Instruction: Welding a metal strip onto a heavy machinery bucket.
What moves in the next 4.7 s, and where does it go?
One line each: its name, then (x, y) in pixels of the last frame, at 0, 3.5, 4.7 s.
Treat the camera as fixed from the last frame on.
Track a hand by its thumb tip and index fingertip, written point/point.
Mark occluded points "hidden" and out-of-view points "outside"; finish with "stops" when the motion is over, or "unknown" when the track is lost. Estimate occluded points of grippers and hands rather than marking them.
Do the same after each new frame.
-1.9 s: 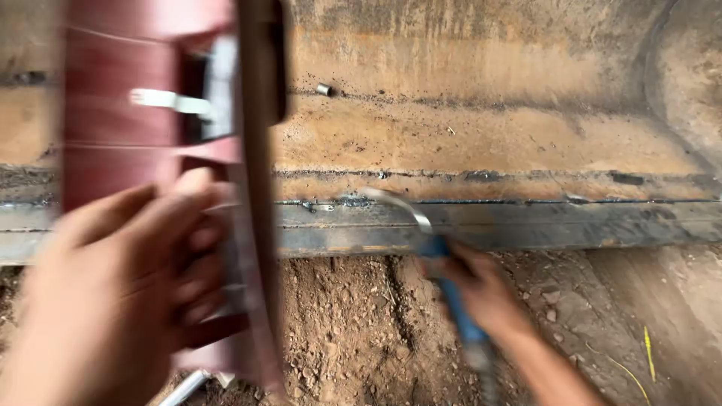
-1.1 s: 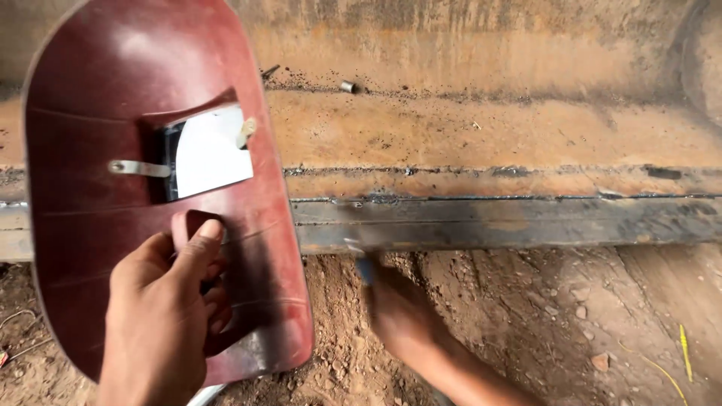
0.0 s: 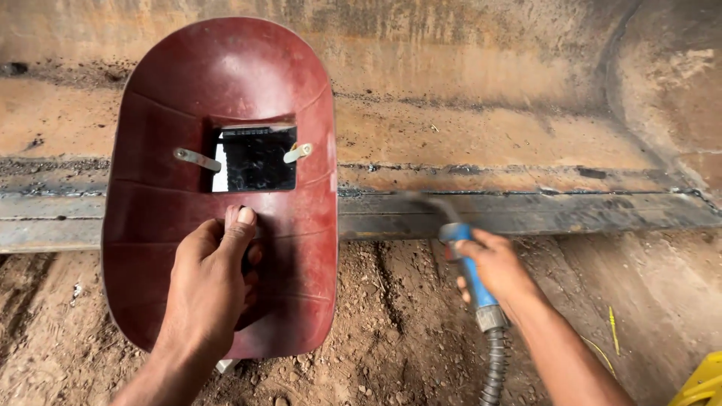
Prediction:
blue-handled welding torch: (472, 268) (528, 227) (541, 225)
steel hammer with metal handle: (224, 365) hidden (401, 174)
right hand: (461, 247)/(459, 231) (526, 202)/(518, 194) (542, 209)/(536, 198)

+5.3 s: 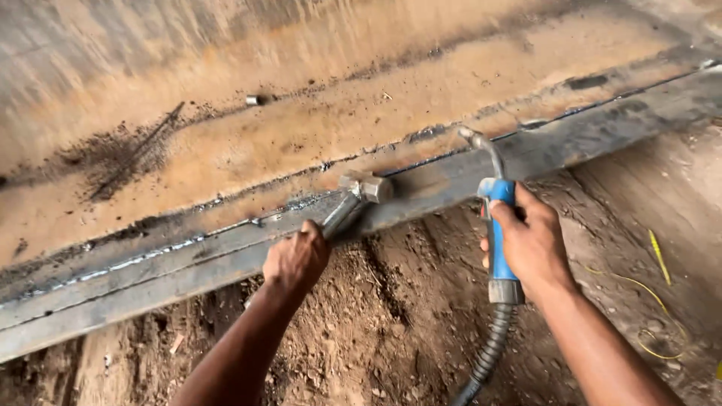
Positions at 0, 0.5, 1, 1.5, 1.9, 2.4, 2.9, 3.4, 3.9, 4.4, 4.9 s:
blue-handled welding torch: (502, 231) (451, 253) (413, 257) (405, 263) (402, 262) (407, 259) (457, 247) (438, 260) (429, 264) (422, 261) (423, 259)
steel hammer with metal handle: (340, 213) (297, 374) (193, 235) (249, 269) (261, 272) (267, 269) (277, 206) (270, 198) (285, 208) (298, 215) (291, 213)
left hand: (318, 244)/(305, 247) (259, 395)/(251, 382) (234, 255)/(242, 278) (278, 287)/(284, 305) (288, 290)/(291, 310) (291, 286)/(295, 298) (294, 220)/(300, 244) (287, 214)/(295, 240) (299, 225)/(306, 247) (315, 228)/(311, 262) (305, 227)/(306, 258)
right hand: (494, 212)/(489, 199) (434, 224)/(432, 203) (389, 240)/(386, 224) (384, 247)/(384, 223) (380, 246)/(387, 215) (387, 243)/(388, 216) (442, 224)/(441, 201) (415, 236)/(410, 213) (402, 245)/(409, 215) (399, 246)/(400, 218) (401, 243)/(406, 210)

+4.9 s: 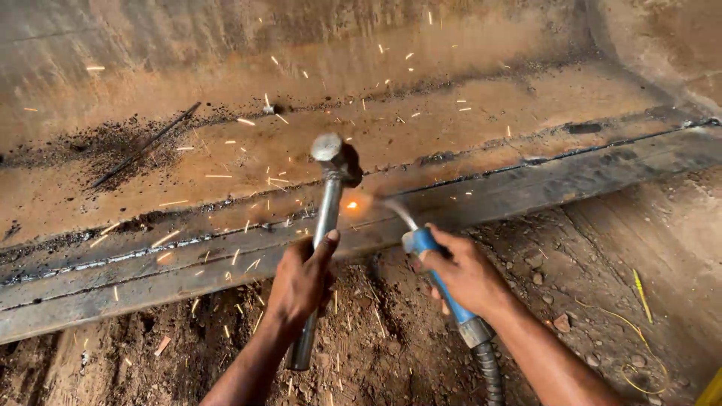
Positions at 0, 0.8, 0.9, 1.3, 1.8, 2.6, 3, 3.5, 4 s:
red handheld welding shield: hidden hidden hidden hidden hidden hidden outside outside (133, 218)
blue-handled welding torch: (442, 276) (498, 252) (499, 254) (498, 257) (516, 265) hidden hidden (438, 247) (446, 247)
steel hammer with metal handle: (326, 220) (341, 211) (333, 212) (324, 164) (297, 289) (249, 394) stops
left hand: (331, 234)/(327, 265) (332, 237)/(319, 236) (326, 240)/(313, 244) (333, 189)/(327, 214) (295, 308)/(286, 319) outside outside outside (151, 233)/(159, 251)
right hand: (423, 258)/(427, 226) (486, 230)/(479, 210) (491, 230)/(485, 214) (487, 234)/(484, 214) (506, 234)/(498, 218) unknown

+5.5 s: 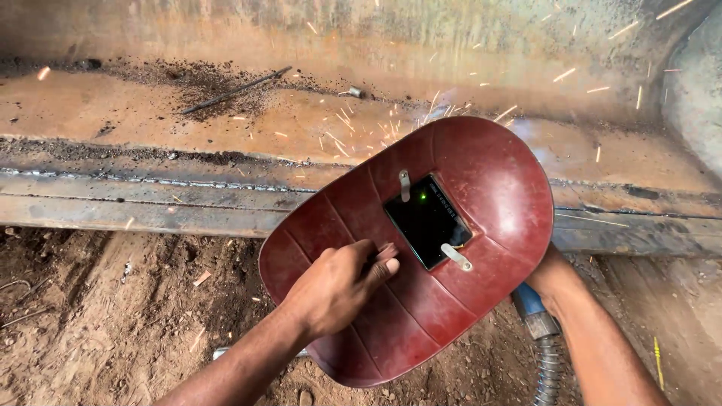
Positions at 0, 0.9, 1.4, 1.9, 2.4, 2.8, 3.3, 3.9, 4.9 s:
red handheld welding shield: (408, 248) (407, 247) (405, 242) (276, 189) (321, 198) (403, 248) (402, 245) stops
blue-handled welding torch: (522, 291) (523, 291) (522, 288) (518, 268) (515, 268) (522, 286) (520, 284) (515, 281) (510, 283)
left hand: (398, 260)/(373, 272) (398, 257)/(374, 274) (394, 249)/(369, 268) (287, 192)/(296, 218) (323, 203)/(330, 229) (393, 252)/(368, 280) stops
right hand: (499, 243)/(494, 246) (499, 244)/(494, 251) (500, 246)/(492, 248) (507, 236)/(490, 240) (502, 235)/(486, 241) (506, 238)/(493, 245) (498, 242)/(490, 252) (495, 248)/(486, 252) (486, 244)/(479, 253)

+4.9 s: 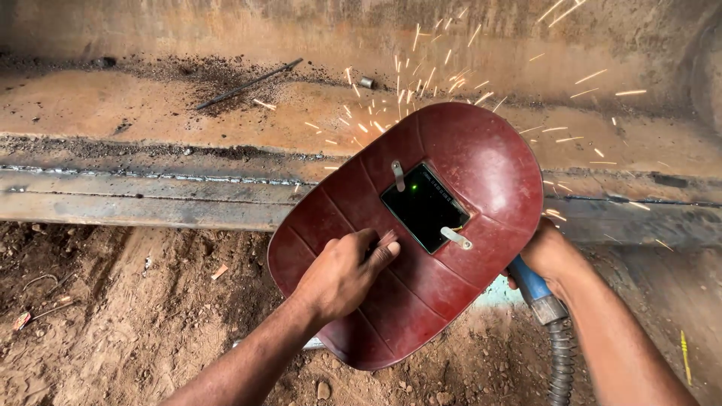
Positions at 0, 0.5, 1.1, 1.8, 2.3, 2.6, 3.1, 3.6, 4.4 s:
red handheld welding shield: (406, 233) (391, 222) (288, 179) (394, 220) (392, 221) (394, 221) (393, 221) (366, 202) (348, 200)
left hand: (398, 241)/(372, 266) (381, 228)/(363, 242) (297, 186)/(305, 212) (387, 225)/(367, 247) (386, 228)/(368, 250) (388, 230)/(367, 251) (386, 229)/(369, 252) (363, 210)/(352, 229) (348, 202)/(348, 224)
right hand: (497, 233)/(490, 242) (506, 233)/(493, 238) (503, 225)/(489, 230) (502, 224)/(492, 237) (503, 225)/(492, 230) (510, 236)/(496, 226) (507, 225)/(495, 230) (501, 224)/(488, 230) (503, 223)/(487, 233)

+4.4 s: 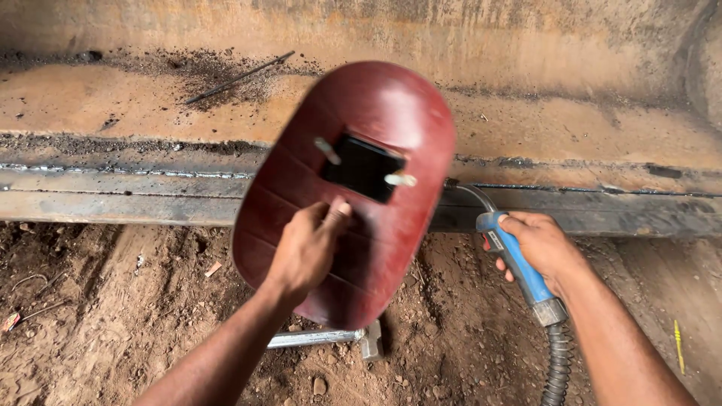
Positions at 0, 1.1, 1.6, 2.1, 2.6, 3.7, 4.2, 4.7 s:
red handheld welding shield: (344, 196) (399, 221) (395, 221) (281, 180) (283, 172) (392, 219) (354, 195) (277, 177)
left hand: (344, 199)/(345, 220) (392, 229)/(371, 250) (387, 225)/(370, 248) (289, 183)/(302, 210) (294, 181)/(302, 208) (387, 228)/(370, 244) (353, 201)/(339, 210) (285, 185)/(300, 207)
right hand: (501, 218)/(485, 228) (506, 227)/(494, 229) (511, 231)/(496, 224) (500, 218)/(485, 223) stops

